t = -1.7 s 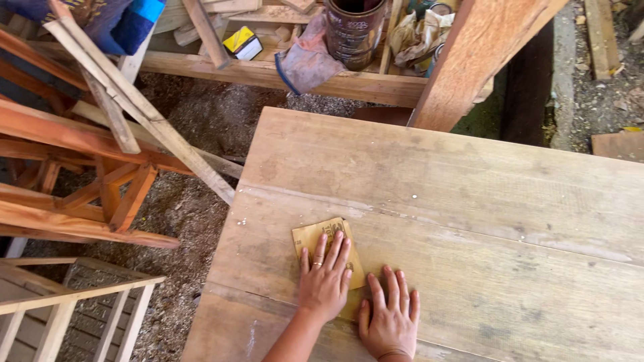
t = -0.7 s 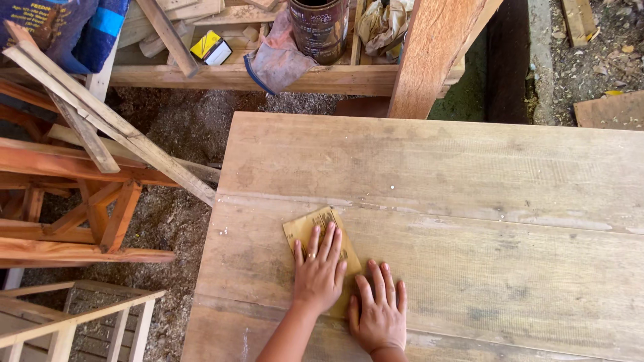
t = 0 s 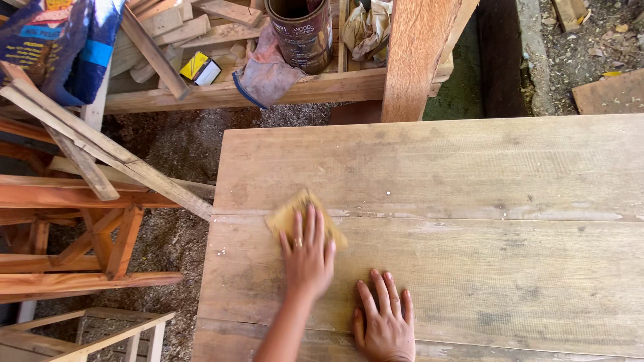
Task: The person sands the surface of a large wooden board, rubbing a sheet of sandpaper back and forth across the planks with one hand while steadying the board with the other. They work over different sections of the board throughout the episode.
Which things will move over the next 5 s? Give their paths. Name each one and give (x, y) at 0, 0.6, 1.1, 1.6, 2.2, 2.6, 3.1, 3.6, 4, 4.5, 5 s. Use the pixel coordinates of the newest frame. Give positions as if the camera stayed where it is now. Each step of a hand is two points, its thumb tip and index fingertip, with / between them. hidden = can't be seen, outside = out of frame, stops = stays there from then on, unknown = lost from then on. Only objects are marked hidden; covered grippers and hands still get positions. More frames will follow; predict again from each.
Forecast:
yellow sandpaper sheet: (306, 227) (304, 195) (390, 230) (361, 145) (236, 253) (337, 333) (508, 343) (353, 347) (226, 331) (413, 357) (231, 236)
left hand: (333, 239)/(318, 209) (328, 206)/(317, 177) (416, 248)/(410, 213) (388, 155)/(378, 129) (265, 251)/(244, 226) (369, 344)/(352, 307) outside/(539, 341) outside/(199, 350) outside/(202, 349) (252, 307)/(219, 297) (256, 316)/(223, 305)
right hand: (359, 310)/(363, 280) (357, 314)/(362, 283) (355, 319)/(365, 284) (356, 322)/(362, 292) (359, 305)/(363, 276) (422, 322)/(436, 298) (523, 342)/(532, 311) (336, 339)/(333, 311) (204, 355)/(197, 308) outside/(388, 336) (201, 248)/(200, 210)

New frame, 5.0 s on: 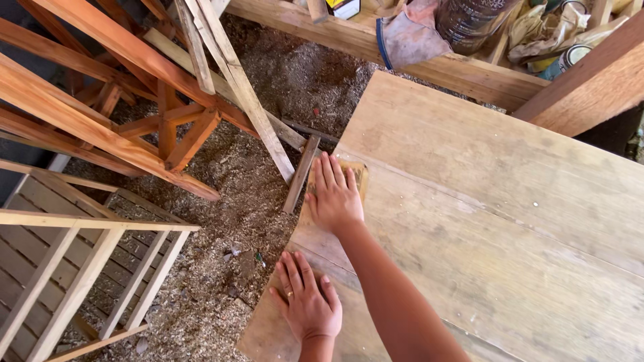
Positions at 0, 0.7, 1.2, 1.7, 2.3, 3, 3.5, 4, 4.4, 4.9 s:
yellow sandpaper sheet: (338, 191) (387, 253) (349, 222) (407, 264) (392, 277) (414, 174) outside outside outside (477, 291)
left hand: (324, 277)/(296, 252) (323, 278)/(301, 251) (321, 278)/(301, 251) (329, 280)/(301, 254) (330, 277)/(312, 250) (329, 280)/(309, 253) (330, 274)/(316, 245) (418, 287)/(410, 248) stops
right hand: (305, 190)/(318, 153) (356, 253)/(372, 216) (316, 224)/(327, 186) (376, 267)/(390, 230) (358, 283)/(368, 242) (382, 173)/(394, 141) outside/(449, 328) outside/(459, 329) (443, 359)/(471, 329) (450, 262)/(475, 231)

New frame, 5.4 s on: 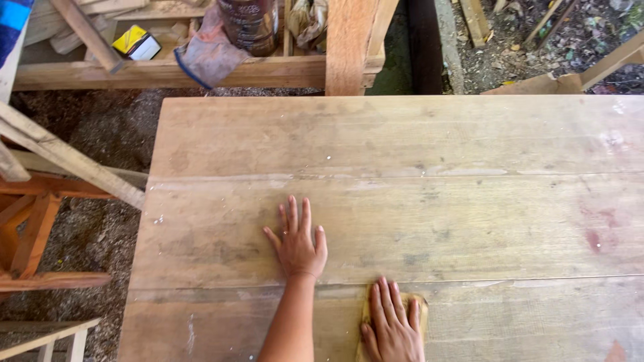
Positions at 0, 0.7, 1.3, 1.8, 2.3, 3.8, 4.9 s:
yellow sandpaper sheet: (393, 328) (369, 149) (396, 233) (399, 219) (422, 211) (219, 302) (257, 317)
left hand: (319, 228)/(304, 198) (323, 241)/(311, 210) (323, 244)/(311, 212) (322, 241)/(310, 210) (322, 242)/(311, 212) (181, 315)/(159, 297) (194, 317)/(164, 299)
right hand: (362, 320)/(377, 281) (347, 135)/(364, 110) (371, 233)/(372, 202) (372, 221)/(378, 190) (399, 209)/(407, 181) (193, 326)/(178, 292) (232, 341)/(221, 302)

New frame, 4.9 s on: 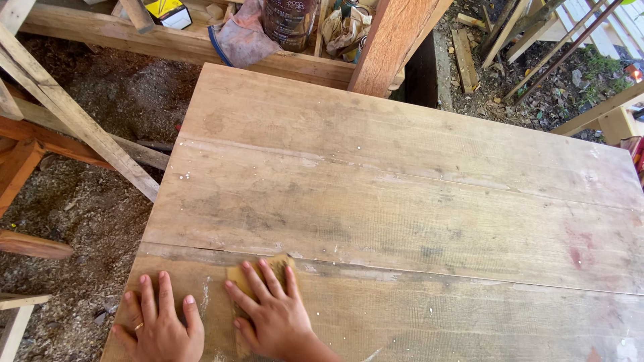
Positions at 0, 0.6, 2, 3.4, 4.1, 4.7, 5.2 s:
yellow sandpaper sheet: (264, 302) (284, 325) (270, 311) (234, 260) (253, 277) (267, 277) (251, 264)
left hand: (190, 297)/(161, 274) (191, 295)/(161, 272) (191, 297)/(163, 274) (193, 304)/(168, 280) (199, 300)/(173, 273) (200, 295)/(169, 270) (202, 292)/(171, 267)
right hand: (236, 323)/(229, 282) (243, 350)/(236, 309) (238, 331)/(243, 289) (208, 268)/(203, 234) (228, 294)/(221, 259) (241, 293)/(232, 257) (231, 283)/(221, 247)

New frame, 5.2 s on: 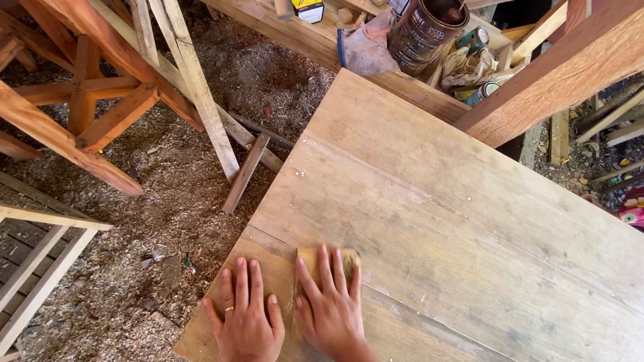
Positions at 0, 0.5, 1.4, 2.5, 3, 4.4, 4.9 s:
yellow sandpaper sheet: (327, 288) (330, 290) (339, 292) (295, 259) (493, 356) outside outside
left hand: (272, 296)/(253, 262) (272, 297)/(253, 262) (270, 296)/(252, 262) (244, 301)/(228, 269) (416, 337)/(425, 302) outside outside
right hand: (302, 299)/(304, 259) (311, 290)/(323, 253) (309, 291)/(316, 250) (270, 268)/(281, 227) (473, 338)/(501, 316) outside outside

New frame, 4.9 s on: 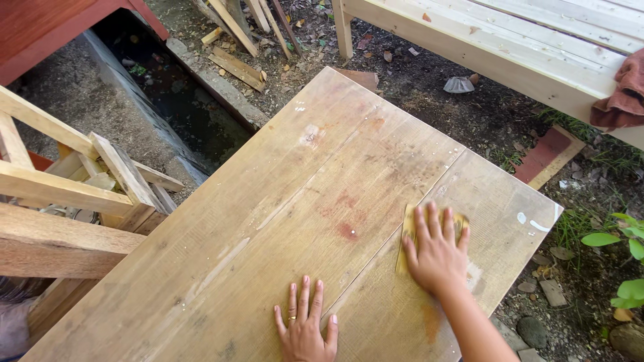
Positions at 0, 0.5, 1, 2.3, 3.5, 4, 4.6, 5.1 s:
yellow sandpaper sheet: (433, 241) (438, 292) (458, 247) (479, 247) (499, 274) (517, 271) (532, 217) (481, 196)
left hand: (332, 315)/(316, 279) (332, 315)/(316, 277) (329, 322)/(316, 284) (327, 328)/(317, 290) (449, 276)/(449, 240) (453, 279)/(448, 239) (455, 278)/(449, 238) (437, 243)/(430, 209)
right hand: (405, 236)/(419, 206) (408, 287)/(427, 253) (433, 236)/(456, 211) (449, 234)/(464, 207) (495, 263)/(546, 263) (507, 251)/(559, 248) (508, 199)/(521, 179) (451, 186)/(478, 159)

